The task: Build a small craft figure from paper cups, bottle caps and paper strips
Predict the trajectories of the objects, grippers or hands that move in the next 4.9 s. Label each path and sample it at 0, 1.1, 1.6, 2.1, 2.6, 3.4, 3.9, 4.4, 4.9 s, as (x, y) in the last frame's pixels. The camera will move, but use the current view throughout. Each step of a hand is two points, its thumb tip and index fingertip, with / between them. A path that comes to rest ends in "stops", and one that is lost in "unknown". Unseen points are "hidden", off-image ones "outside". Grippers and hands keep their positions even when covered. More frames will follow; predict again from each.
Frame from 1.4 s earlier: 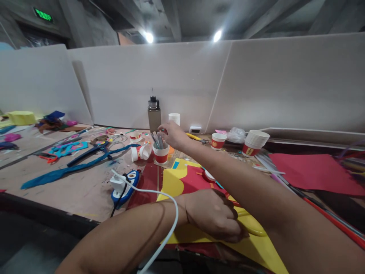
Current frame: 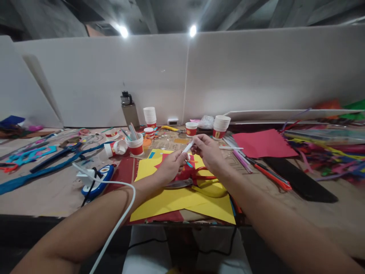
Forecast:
white marker pen: (188, 148) (174, 147) (178, 150) (193, 141) (196, 148) (193, 149) (193, 150) (205, 139) (200, 145)
paper cup figure with teal strips: (189, 159) (189, 159) (189, 159) (189, 159) (189, 159) (181, 155) (179, 152) (180, 145) (186, 151)
left hand: (189, 150)/(188, 159) (180, 144)/(180, 151) (183, 145)/(182, 153) (187, 148)/(185, 158) (175, 150)/(173, 154) (178, 156)/(180, 154) (175, 152)/(177, 145) (176, 145)/(168, 133) (183, 150)/(179, 143)
right hand: (191, 139)/(193, 142) (195, 148)/(191, 138) (179, 159)/(175, 142) (195, 142)/(187, 135) (190, 147)/(187, 142) (189, 149)/(187, 146) (187, 150)/(183, 146) (196, 140)/(199, 133) (188, 150)/(189, 143)

